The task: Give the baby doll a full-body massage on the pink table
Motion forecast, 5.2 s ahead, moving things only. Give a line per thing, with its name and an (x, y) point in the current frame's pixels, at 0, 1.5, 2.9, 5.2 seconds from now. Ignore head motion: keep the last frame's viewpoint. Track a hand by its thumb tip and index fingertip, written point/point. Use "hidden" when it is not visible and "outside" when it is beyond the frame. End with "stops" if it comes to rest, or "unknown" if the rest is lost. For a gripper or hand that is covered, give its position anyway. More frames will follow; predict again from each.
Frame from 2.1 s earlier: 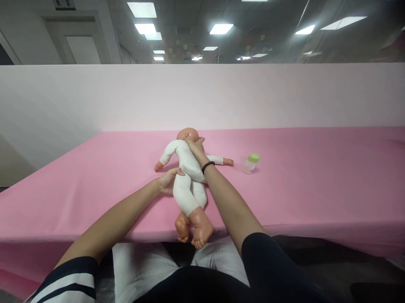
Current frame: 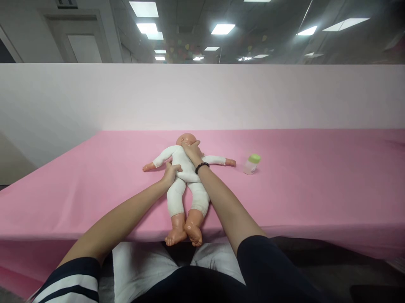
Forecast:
right hand: (182, 141)/(193, 143) (190, 153)/(186, 149) (188, 157)/(187, 157) unknown

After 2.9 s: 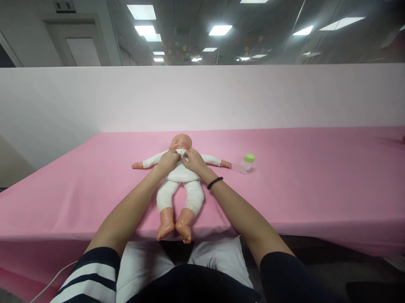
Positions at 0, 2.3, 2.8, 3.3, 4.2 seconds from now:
left hand: (179, 157)/(178, 160) (181, 173)/(182, 170) (182, 171)/(180, 172) (180, 174)/(180, 172) (181, 182)/(178, 176)

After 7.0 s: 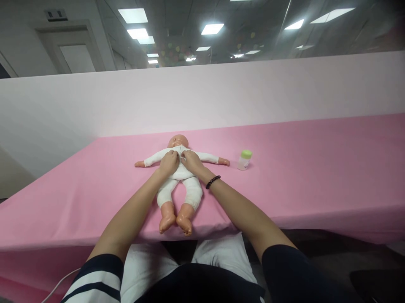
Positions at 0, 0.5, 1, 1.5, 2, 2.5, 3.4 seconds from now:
left hand: (176, 157)/(178, 158) (175, 155)/(174, 148) (178, 153)/(179, 151) (177, 150)/(179, 148) (178, 151)/(180, 146) (177, 151)/(180, 148) (176, 155)/(177, 155)
right hand: (184, 158)/(181, 157) (181, 155)/(180, 155) (181, 153)/(177, 154) (183, 150)/(180, 151) (182, 149)/(180, 147) (182, 151)/(177, 149) (181, 155)/(180, 156)

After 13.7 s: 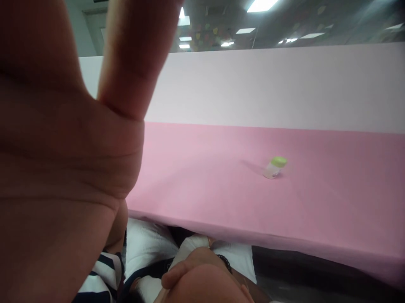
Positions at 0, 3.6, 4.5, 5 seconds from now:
baby doll with white cloth body: hidden (224, 224) (202, 168) (198, 171)

